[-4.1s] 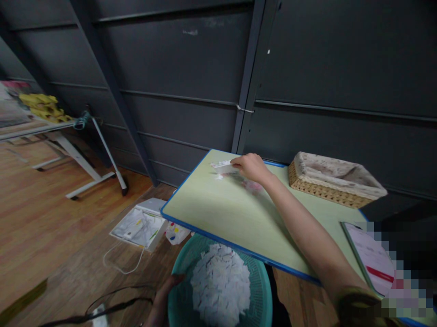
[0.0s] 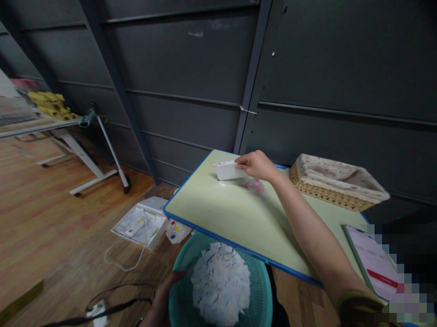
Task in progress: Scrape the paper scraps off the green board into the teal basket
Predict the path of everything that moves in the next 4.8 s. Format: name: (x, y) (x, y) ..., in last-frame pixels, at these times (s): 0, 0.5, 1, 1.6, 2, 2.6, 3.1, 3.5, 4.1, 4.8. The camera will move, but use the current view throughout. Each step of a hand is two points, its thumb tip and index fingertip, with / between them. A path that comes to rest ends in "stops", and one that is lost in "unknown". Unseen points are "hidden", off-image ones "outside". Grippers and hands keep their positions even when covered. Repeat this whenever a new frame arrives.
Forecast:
white scraper card: (230, 172) (226, 168) (222, 179) (232, 173) (233, 173) (223, 186) (209, 218) (226, 207) (236, 222) (218, 223)
teal plastic basket: hidden (220, 285) (221, 285) (220, 285) (219, 284) (202, 277) (202, 280) stops
small white paper scraps: (222, 183) (220, 181) (212, 189) (218, 189) (218, 189) (217, 193) (205, 224) (212, 222) (212, 222) hidden
right hand: (240, 166)/(234, 168) (236, 165)/(231, 166) (231, 175)/(226, 175) (240, 169)/(238, 173) (240, 168)/(239, 171) (235, 186)/(232, 185) (229, 225)/(223, 227) (244, 213)/(237, 215) (254, 232)/(248, 234) (239, 234)/(236, 236)

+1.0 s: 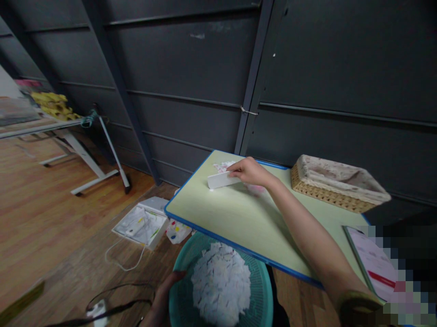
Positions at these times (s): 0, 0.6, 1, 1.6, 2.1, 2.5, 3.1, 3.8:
white scraper card: (223, 180) (233, 174) (234, 174) (223, 186) (209, 218) (226, 207) (236, 223) (218, 223)
teal plastic basket: (221, 285) (220, 285) (219, 284) (203, 277) stops
small white paper scraps: (212, 189) (218, 190) (218, 190) (217, 193) (205, 224) (212, 222) (212, 222) hidden
left hand: (187, 272)/(188, 277) (187, 272)/(186, 277) (186, 271)/(190, 272) (175, 263)/(180, 258) (172, 259)/(180, 256) (172, 260)/(180, 256) (175, 261)/(180, 246) (173, 263)/(179, 257)
right hand: (231, 175)/(226, 175) (241, 169)/(239, 173) (240, 169)/(239, 172) (235, 187)/(232, 185) (229, 226)/(223, 228) (244, 214)/(237, 215) (254, 233)/(249, 234) (239, 234)/(236, 236)

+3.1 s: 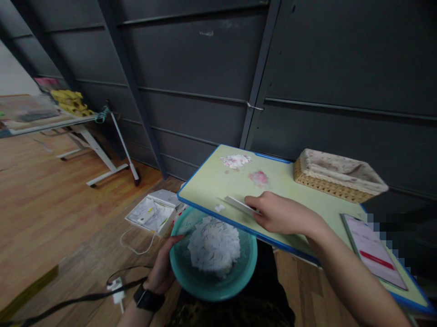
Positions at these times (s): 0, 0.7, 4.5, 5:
white scraper card: (241, 206) (225, 206) (256, 181) (257, 182)
teal plastic basket: (214, 253) (213, 254) hidden (230, 263)
right hand: (258, 214)/(252, 216) (244, 215)/(242, 217) (264, 173)/(255, 174) (263, 175)/(255, 176)

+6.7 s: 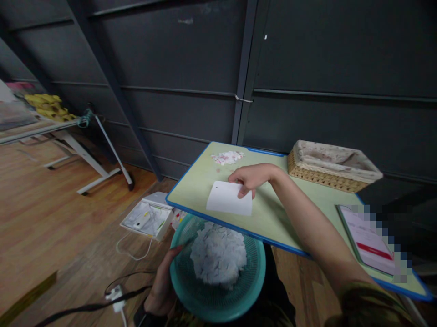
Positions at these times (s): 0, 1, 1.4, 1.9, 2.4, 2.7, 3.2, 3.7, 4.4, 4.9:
white scraper card: (229, 198) (241, 160) (240, 160) (241, 159) (231, 167) (239, 165) (242, 162) (249, 163) (243, 165) (241, 174)
left hand: (187, 248)/(196, 240) (185, 251)/(189, 244) (184, 251)/(189, 246) (182, 250)/(189, 248) (181, 250)/(189, 249) (182, 251)/(190, 251) (183, 251)/(188, 253) (183, 252)/(189, 251) (184, 250)/(191, 248) (183, 251)/(190, 248)
right hand: (240, 203)/(233, 198) (254, 159)/(251, 158) (252, 159)/(249, 159) (253, 159)/(250, 158) (243, 165)/(236, 166) (252, 162)/(245, 161) (255, 159)/(249, 159) (259, 159)/(252, 160) (255, 162)/(248, 162) (251, 166)/(243, 167)

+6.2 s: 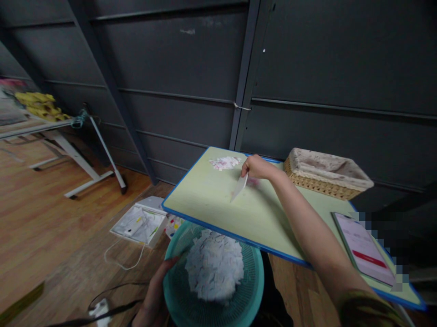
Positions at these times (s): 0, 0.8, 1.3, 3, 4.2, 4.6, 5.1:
white scraper card: (240, 186) (243, 180) (220, 188) (240, 187) (248, 191) (247, 192) (247, 186)
teal plastic basket: (213, 274) (213, 275) (214, 274) (220, 282) stops
left hand: (179, 260)/(186, 257) (180, 259)/(186, 259) (182, 259)/(189, 254) (186, 267)/(189, 264) stops
right hand: (250, 174)/(241, 178) (252, 169)/(243, 171) (243, 191)/(230, 183) (253, 189)/(240, 177) (261, 191)/(250, 178) (260, 191)/(249, 179) (255, 187)/(249, 180)

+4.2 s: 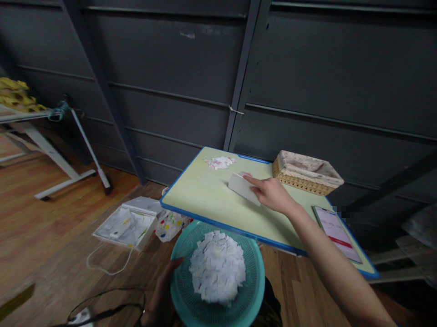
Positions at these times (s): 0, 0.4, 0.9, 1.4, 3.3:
right hand: (255, 188)/(244, 177) (254, 188)/(244, 178) (249, 184)/(243, 178) (248, 190)/(241, 185) (250, 188)/(241, 179)

